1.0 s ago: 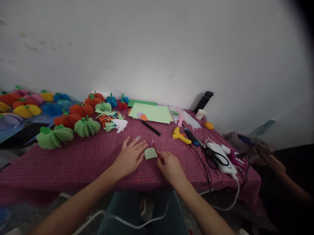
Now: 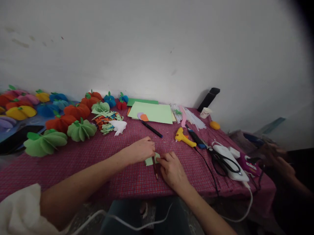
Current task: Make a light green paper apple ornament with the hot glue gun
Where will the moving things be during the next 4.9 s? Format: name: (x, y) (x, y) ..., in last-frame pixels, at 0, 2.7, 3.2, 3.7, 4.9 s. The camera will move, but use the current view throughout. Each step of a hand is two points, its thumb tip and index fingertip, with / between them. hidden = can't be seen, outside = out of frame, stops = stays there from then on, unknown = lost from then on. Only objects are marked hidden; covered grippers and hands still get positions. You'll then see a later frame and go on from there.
red pencil: (155, 166) hidden (153, 163) (149, 168) (159, 155)

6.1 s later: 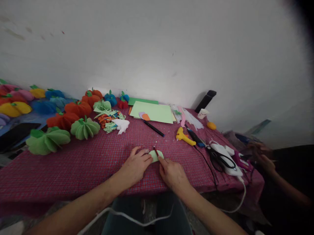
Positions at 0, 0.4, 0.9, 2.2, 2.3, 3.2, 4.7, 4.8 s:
red pencil: (157, 154) (164, 153) (160, 151) (158, 155) (157, 156) (157, 162) stops
left hand: (146, 165)/(154, 161) (152, 167)/(160, 159) (158, 181)/(160, 159) (150, 153)/(158, 149) (151, 155)/(157, 154) (153, 151)/(158, 155) (151, 151)/(153, 152) (150, 150)/(152, 151)
right hand: (162, 165)/(158, 157) (168, 162)/(164, 155) (166, 165)/(162, 156) (160, 159)/(158, 157) (158, 159)/(158, 158) (165, 162)/(157, 159) stops

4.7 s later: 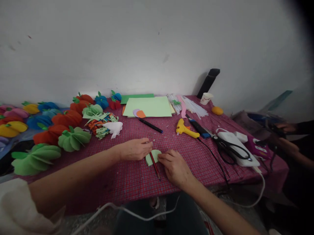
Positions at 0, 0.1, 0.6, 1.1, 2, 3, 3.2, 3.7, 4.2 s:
red pencil: (155, 165) (154, 165) (147, 169) (154, 165) (157, 167) (148, 162) (149, 159) (176, 148) (177, 144)
left hand: (147, 153)/(151, 153) (146, 152)/(150, 153) (139, 155)/(144, 154) (148, 151)/(151, 150) (145, 149)/(150, 144) (150, 176)/(154, 162) (151, 177)/(154, 162) (150, 176)/(154, 164) (150, 158)/(148, 146)
right hand: (164, 163)/(156, 161) (164, 163)/(156, 161) (163, 163)/(156, 161) (164, 163)/(156, 161) (167, 160)/(160, 156) (157, 168)/(151, 159) (159, 166)/(153, 159) (179, 152)/(176, 145) (154, 156)/(155, 153)

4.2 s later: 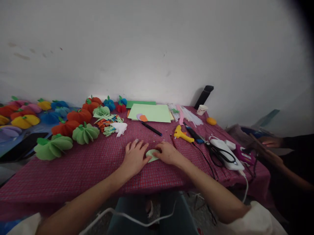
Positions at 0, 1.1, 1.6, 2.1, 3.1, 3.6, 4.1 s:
folded light green paper piece: (152, 155) (157, 135) (157, 136) (158, 139) (157, 141) (157, 146) (157, 136)
left hand: (150, 155)/(149, 145) (157, 135)/(157, 137) (155, 136)/(155, 138) (157, 139)/(156, 141) (157, 136)/(155, 141) (157, 138)/(156, 144) (156, 136)/(155, 140)
right hand: (154, 153)/(154, 151) (160, 133)/(159, 131) (169, 123)/(169, 128) (164, 131)/(164, 139) (158, 137)/(163, 143) (157, 139)/(164, 145) (158, 138)/(159, 142)

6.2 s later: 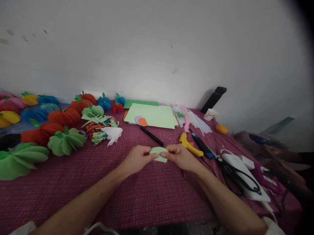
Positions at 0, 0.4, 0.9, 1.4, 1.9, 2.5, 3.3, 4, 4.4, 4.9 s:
folded light green paper piece: (159, 154) (158, 161) (158, 166) (158, 162) (157, 164) (153, 160) (154, 155) (148, 168) (146, 178) (146, 179)
left hand: (158, 155)/(155, 160) (158, 155)/(157, 160) (158, 158)/(156, 165) (156, 155)/(154, 162) (156, 156)/(154, 161) (154, 160)/(147, 163) (152, 162)/(149, 166) (146, 168)/(137, 175) (146, 170)/(146, 173) (145, 171)/(144, 176)
right hand: (161, 154)/(166, 160) (160, 157)/(162, 162) (159, 160)/(165, 168) (160, 156)/(159, 159) (159, 159)/(163, 166) (156, 159)/(161, 166) (152, 165)/(151, 168) (150, 171)/(154, 174) (148, 173)/(155, 179) (148, 174)/(149, 178)

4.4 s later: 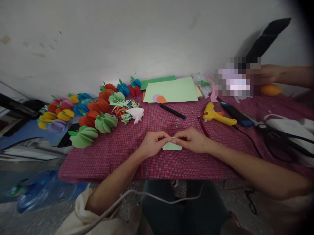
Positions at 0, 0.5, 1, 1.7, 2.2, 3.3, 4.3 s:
folded light green paper piece: (172, 145) (171, 146) (170, 137) (171, 136) (170, 136) (168, 143) (170, 132)
left hand: (171, 138)/(171, 142) (170, 139)/(169, 144) (169, 139)/(162, 144) (170, 142)/(170, 144) (170, 142)/(169, 143) (169, 137)/(169, 142) (166, 128)/(163, 123)
right hand: (173, 141)/(180, 146) (173, 141)/(174, 145) (172, 141)/(173, 143) (171, 143)/(172, 145) (171, 143)/(172, 146) (171, 143)/(176, 148) (172, 136)/(166, 135)

